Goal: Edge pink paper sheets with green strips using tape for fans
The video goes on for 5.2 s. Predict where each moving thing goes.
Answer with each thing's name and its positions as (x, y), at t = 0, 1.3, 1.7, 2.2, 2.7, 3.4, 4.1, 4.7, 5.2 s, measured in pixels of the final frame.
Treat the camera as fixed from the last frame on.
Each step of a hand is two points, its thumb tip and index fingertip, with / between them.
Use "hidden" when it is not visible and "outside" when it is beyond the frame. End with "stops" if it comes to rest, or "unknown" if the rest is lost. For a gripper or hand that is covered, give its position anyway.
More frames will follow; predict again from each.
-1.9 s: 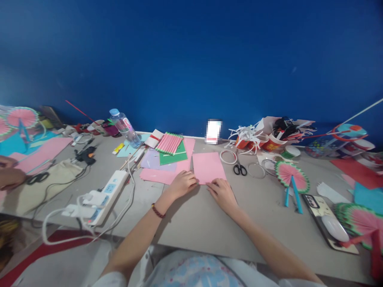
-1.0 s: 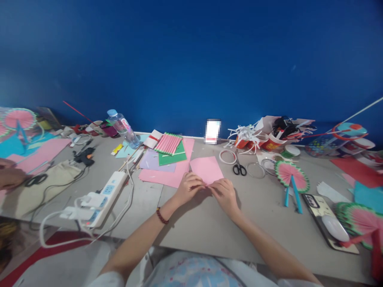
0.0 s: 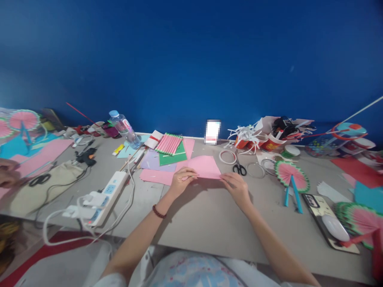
pink paper sheet with green edges: (204, 167) (202, 171) (199, 178) (205, 193) (207, 183) (207, 165) (207, 164) stops
left hand: (197, 177)/(199, 176) (204, 182)/(202, 185) (198, 178)/(194, 186) (203, 186)/(203, 188) (202, 167)/(197, 167) (200, 177)/(196, 179) (211, 178)/(212, 179) (212, 177)/(212, 177) (218, 177)/(217, 176)
right hand: (222, 180)/(219, 177) (210, 193)/(204, 190) (217, 182)/(212, 174) (217, 175)/(213, 176) (222, 162)/(221, 165) (222, 180)/(217, 178) (221, 177)/(219, 178) stops

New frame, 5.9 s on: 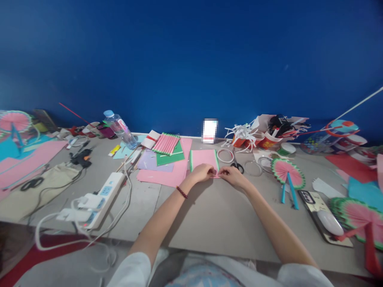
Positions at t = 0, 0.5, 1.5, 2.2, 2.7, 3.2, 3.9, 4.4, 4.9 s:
left hand: (214, 176)/(214, 175) (214, 175)/(214, 175) (213, 175)/(214, 176) (208, 176)/(210, 176) (208, 176)/(209, 176) (208, 176)/(206, 178) (207, 175)/(203, 178) (200, 176)/(198, 178) (198, 176)/(198, 176)
right hand: (220, 175)/(219, 176) (220, 176)/(219, 177) (220, 175)/(220, 177) (220, 176)/(218, 177) (219, 175)/(219, 177) (219, 176)/(219, 177) (220, 185)/(214, 182) (216, 188)/(212, 178) (216, 187)/(212, 179)

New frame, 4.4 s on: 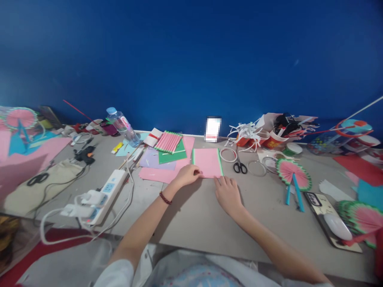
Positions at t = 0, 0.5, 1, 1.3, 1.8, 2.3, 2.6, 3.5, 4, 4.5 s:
pink paper sheet with green edges: (207, 163) (207, 163) (207, 163) (207, 163) (207, 163) (207, 163) (207, 163) (207, 163) (207, 162) (206, 183)
left hand: (202, 175)/(200, 177) (200, 175)/(200, 175) (197, 175)/(199, 177) (196, 176)/(199, 177) (197, 176)/(198, 178) (196, 176)/(197, 179) (196, 176)/(199, 178) (207, 193)/(206, 178) (203, 191)/(204, 179) (200, 183)/(200, 177)
right hand: (218, 187)/(215, 178) (218, 187)/(215, 178) (217, 190)/(212, 178) (218, 189)/(212, 178) (217, 190)/(212, 178) (218, 189)/(212, 178) (218, 189)/(212, 178) (216, 190)/(209, 179) (221, 186)/(217, 179) (205, 209)/(195, 199)

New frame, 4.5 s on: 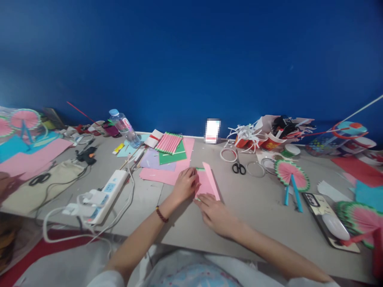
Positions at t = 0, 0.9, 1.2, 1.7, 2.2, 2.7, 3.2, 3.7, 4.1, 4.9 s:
pink paper sheet with green edges: (206, 183) (208, 201) (210, 200) (210, 196) (208, 194) (207, 193) (206, 194) (206, 192) (206, 192) (204, 194)
left hand: (199, 183)/(199, 177) (204, 179)/(210, 180) (206, 181)/(214, 181) (198, 178)/(197, 178) (195, 172)/(195, 176) (194, 171)/(191, 178) (194, 170)/(191, 178) (195, 173)/(195, 173) (196, 174)/(196, 174) (198, 174)/(199, 175)
right hand: (205, 209)/(195, 199) (216, 195)/(213, 196) (216, 177)/(215, 176) (219, 174)/(218, 174) (219, 171)/(219, 175) (218, 171)/(218, 175) (219, 171)/(219, 175) (220, 173)/(217, 171) (219, 173)/(216, 173) (216, 175)/(214, 176)

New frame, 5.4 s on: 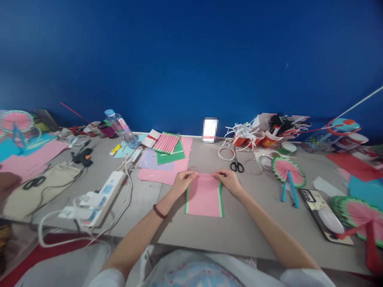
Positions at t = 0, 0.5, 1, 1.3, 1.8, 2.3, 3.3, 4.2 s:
pink paper sheet with green edges: (204, 195) (204, 190) (205, 193) (205, 191) (205, 185) (206, 178) stops
left hand: (197, 174)/(198, 174) (191, 168)/(195, 172) (191, 169)/(194, 175) (193, 172)/(193, 171) (195, 164)/(193, 167) (194, 162)/(192, 165) stops
right hand: (214, 174)/(212, 175) (218, 171)/(215, 171) (218, 170)/(218, 173) (218, 170)/(217, 171) (218, 164)/(216, 164) (216, 160)/(215, 163) stops

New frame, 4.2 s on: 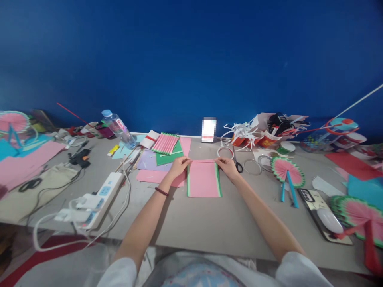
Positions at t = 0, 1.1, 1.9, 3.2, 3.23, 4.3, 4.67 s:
pink paper sheet with green edges: (203, 179) (202, 179) (203, 162) stops
left hand: (192, 161)/(192, 164) (192, 161)/(192, 163) (195, 174)/(195, 176) (202, 170)/(202, 171) stops
right hand: (215, 160)/(213, 161) (215, 160)/(215, 162) (218, 176)/(214, 175) (216, 169)/(216, 171) stops

